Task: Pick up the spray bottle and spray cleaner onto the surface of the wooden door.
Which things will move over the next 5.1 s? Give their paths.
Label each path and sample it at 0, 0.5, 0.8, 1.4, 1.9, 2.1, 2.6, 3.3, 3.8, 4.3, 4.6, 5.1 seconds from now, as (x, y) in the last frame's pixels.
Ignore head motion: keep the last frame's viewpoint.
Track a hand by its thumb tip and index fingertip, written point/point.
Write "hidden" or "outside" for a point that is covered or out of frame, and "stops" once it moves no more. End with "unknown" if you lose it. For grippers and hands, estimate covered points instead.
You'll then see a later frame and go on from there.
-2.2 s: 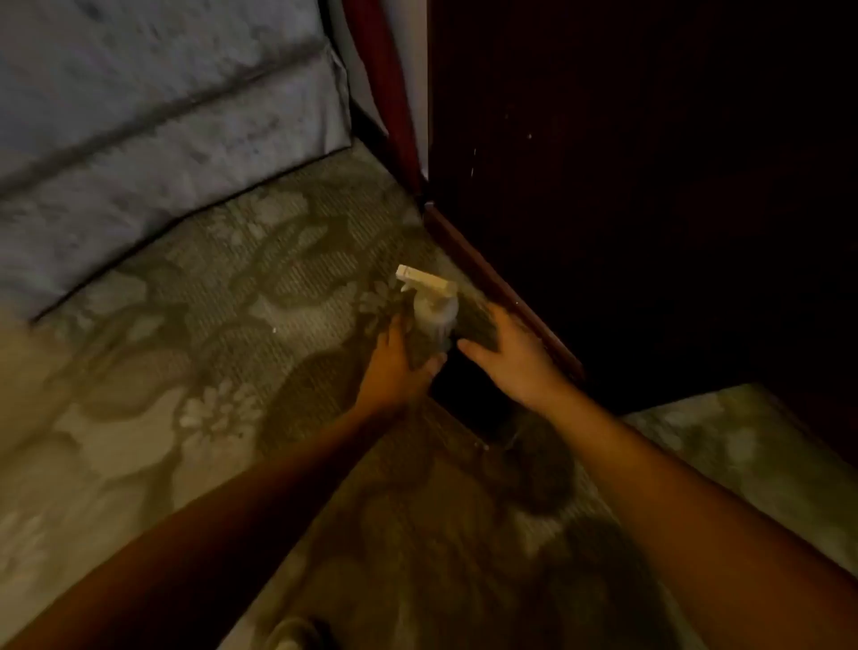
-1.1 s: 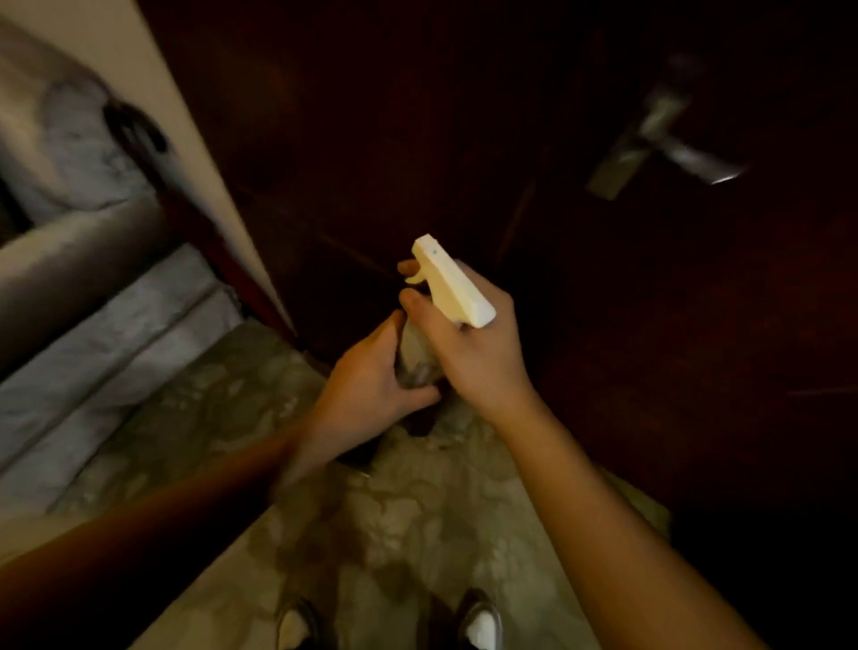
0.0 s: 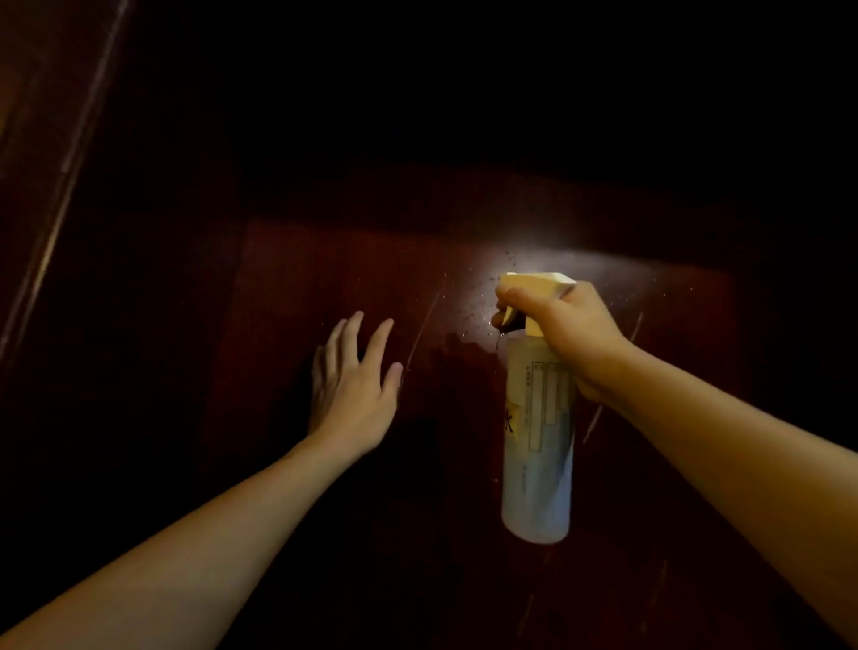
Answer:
translucent spray bottle with white trigger: (539, 413) (621, 395) (671, 414) (794, 438) (693, 501) (577, 632) outside outside outside outside outside outside
left hand: (395, 361)/(384, 316) (442, 355)/(424, 318) (493, 374)/(475, 338) (579, 395)/(557, 357) (449, 460)/(433, 420) (343, 531)/(324, 488) (348, 569)/(330, 522) (501, 604)/(478, 557) (573, 633)/(547, 581) outside outside outside
right hand: (500, 285)/(500, 298) (566, 288)/(567, 297) (597, 309)/(602, 318) (701, 335)/(700, 340) (601, 406)/(603, 418) (493, 513)/(493, 525) (457, 606)/(468, 621) (669, 648)/outside outside outside outside outside

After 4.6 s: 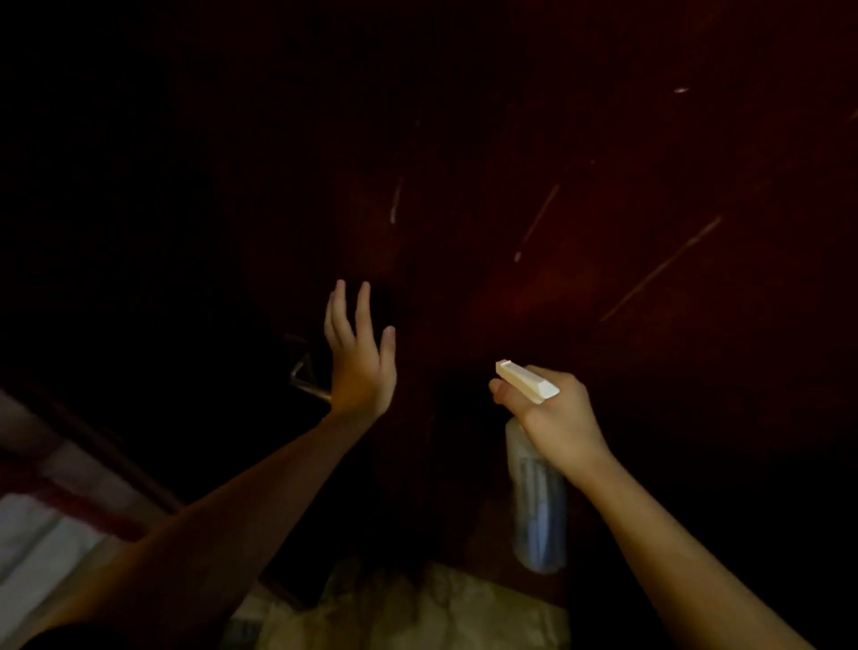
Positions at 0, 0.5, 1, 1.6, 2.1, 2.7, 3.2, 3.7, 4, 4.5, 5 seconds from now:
translucent spray bottle with white trigger: (535, 476) (493, 488) (552, 565) (706, 628) (422, 476) (352, 455) (370, 487) (385, 516) (423, 545) (470, 581) (457, 586)
left hand: (389, 324)/(366, 283) (403, 358)/(384, 315) (460, 430)/(458, 373) (538, 469)/(550, 406) (309, 399)/(281, 373) (291, 386)/(298, 372) (298, 387)/(324, 392) (307, 403)/(336, 407) (332, 421)/(351, 421) (397, 464)/(376, 441) (396, 493)/(386, 475)
right hand: (492, 386)/(504, 405) (473, 411)/(475, 411) (534, 467)/(544, 471) (684, 516)/(687, 517) (383, 407)/(388, 408) (310, 388)/(323, 401) (332, 417)/(341, 425) (362, 439)/(369, 441) (401, 472)/(409, 482) (457, 522)/(460, 535) (445, 541)/(453, 544)

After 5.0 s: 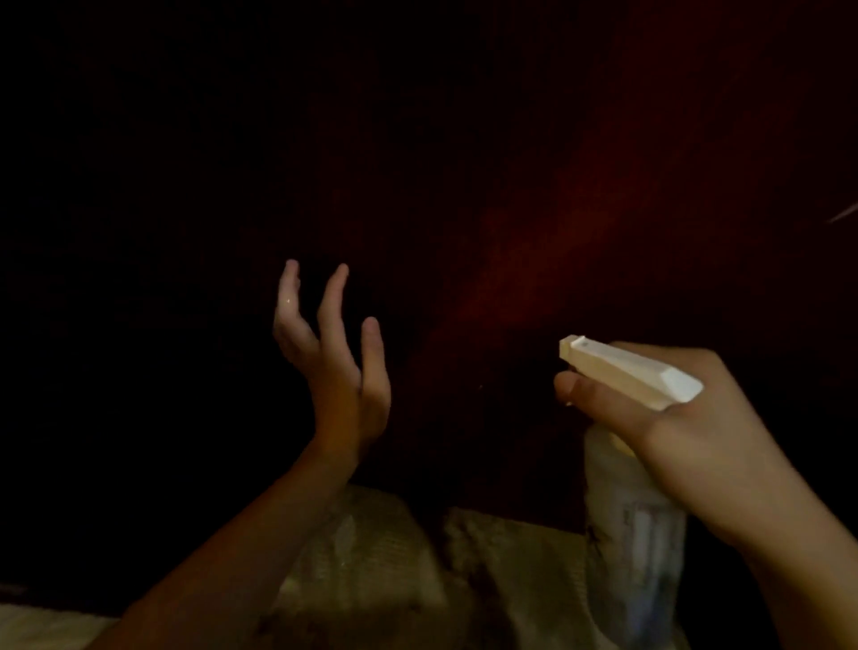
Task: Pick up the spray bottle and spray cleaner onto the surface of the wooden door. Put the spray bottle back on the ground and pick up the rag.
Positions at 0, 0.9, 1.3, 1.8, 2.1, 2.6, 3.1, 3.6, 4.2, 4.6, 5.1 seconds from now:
translucent spray bottle with white trigger: (633, 516) (757, 570) (753, 593) outside outside outside (685, 536) (444, 464) (154, 647) outside outside
left hand: (375, 317)/(348, 266) (514, 411)/(508, 365) (586, 441)/(577, 377) (615, 458)/(622, 396) (616, 458)/(622, 397) (615, 459)/(622, 397) (647, 555)/(629, 453) (454, 496)/(437, 436) outside/(144, 620) outside outside
right hand: (565, 380)/(578, 398) (711, 439)/(702, 448) (696, 481)/(719, 510) (850, 515)/(850, 539) (829, 524)/(844, 530) (829, 520)/outside (679, 457)/(663, 444) (435, 498)/(439, 427) outside/(137, 632) outside outside

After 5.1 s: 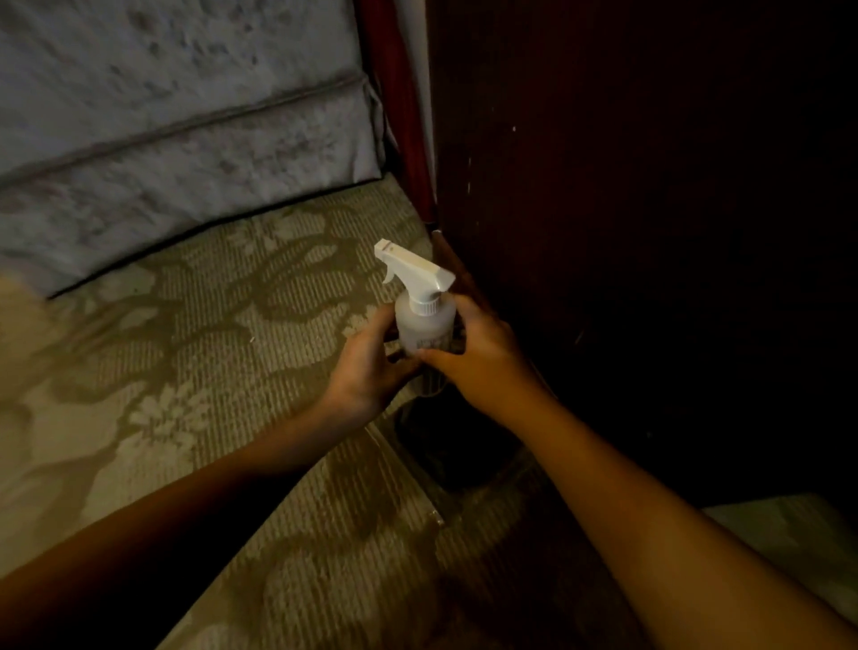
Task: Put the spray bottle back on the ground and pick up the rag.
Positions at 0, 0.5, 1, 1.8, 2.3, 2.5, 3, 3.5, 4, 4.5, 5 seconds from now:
translucent spray bottle with white trigger: (426, 328) (463, 363) (559, 498) (590, 538) (592, 523) (596, 519) (606, 532) (583, 516) (574, 530) (616, 557) (555, 522)
dark gray-green rag with zigzag edges: (452, 437) (452, 437) (452, 437) (445, 448) (445, 443) (451, 444) (457, 447) (462, 448) (450, 453) (460, 454) (446, 452)
left hand: (431, 357)/(417, 304) (458, 400)/(466, 349) (379, 398)/(397, 382) (396, 405)/(413, 389) (437, 394)/(430, 380) (449, 395)/(443, 387) (456, 386)/(461, 377) (449, 389)/(454, 373) (432, 407)/(442, 395) (441, 413)/(451, 403) (418, 399)/(436, 390)
right hand: (417, 350)/(433, 300) (444, 323)/(453, 315) (469, 415)/(487, 396) (491, 452)/(497, 432) (492, 438)/(503, 419) (500, 435)/(517, 413) (511, 435)/(526, 425) (488, 423)/(498, 408) (471, 446)/(481, 434) (507, 460)/(513, 448) (457, 426)/(468, 406)

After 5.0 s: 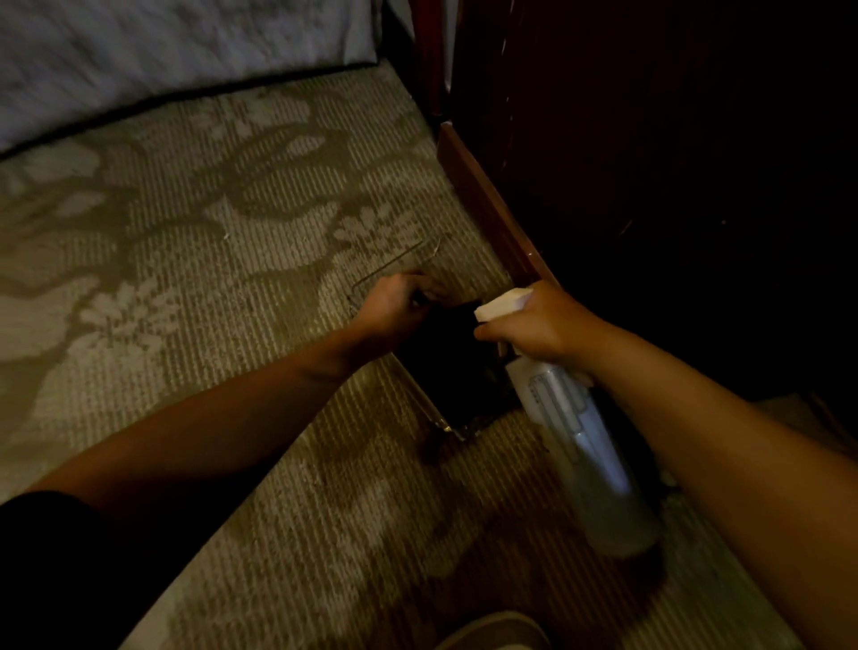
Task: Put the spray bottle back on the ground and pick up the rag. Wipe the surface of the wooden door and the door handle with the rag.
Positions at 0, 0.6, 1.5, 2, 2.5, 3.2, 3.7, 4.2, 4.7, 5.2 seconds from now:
translucent spray bottle with white trigger: (574, 426) (611, 443) (476, 192) (435, 209) (434, 209) (434, 209) hidden hidden hidden hidden
dark gray-green rag with zigzag edges: (453, 362) (462, 362) (470, 348) (470, 348) (472, 354) outside hidden hidden hidden hidden
left hand: (423, 308)/(442, 299) (436, 306)/(450, 299) (479, 249)/(457, 192) (442, 268)/(416, 204) (457, 331)/(448, 313) outside unknown
right hand: (475, 328)/(484, 310) (506, 355)/(515, 343) (435, 138)/(455, 107) (432, 239)/(449, 161) (499, 340)/(507, 335) outside unknown

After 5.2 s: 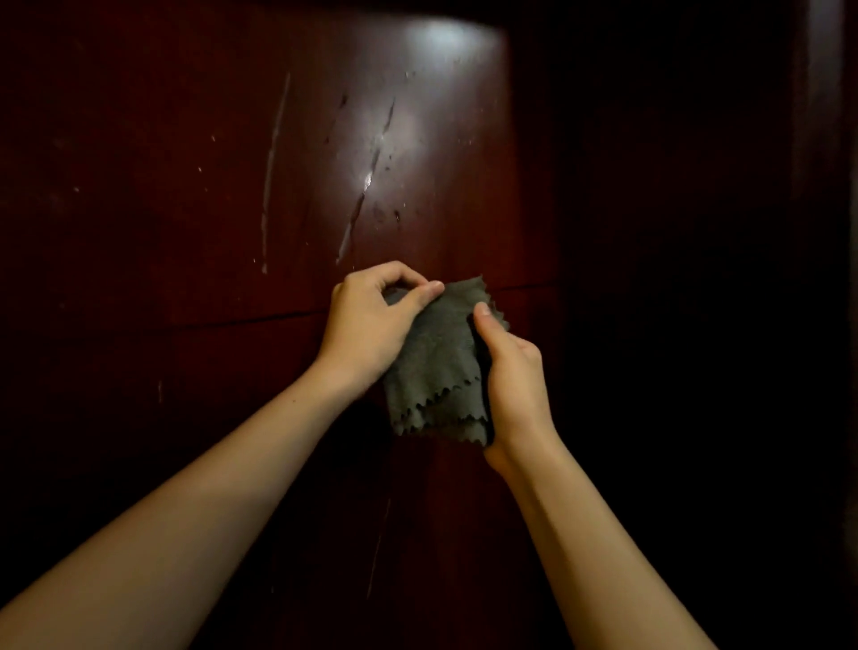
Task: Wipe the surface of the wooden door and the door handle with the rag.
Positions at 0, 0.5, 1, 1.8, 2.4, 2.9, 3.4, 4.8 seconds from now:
dark gray-green rag with zigzag edges: (441, 365) (419, 193) (253, 186) (116, 38) outside outside outside (68, 30)
left hand: (438, 283)/(430, 294) (261, 152)/(272, 172) outside outside outside outside outside outside
right hand: (474, 310)/(438, 325) (464, 131)/(427, 132) (190, 218)/(218, 148) outside outside outside outside (27, 69)/outside

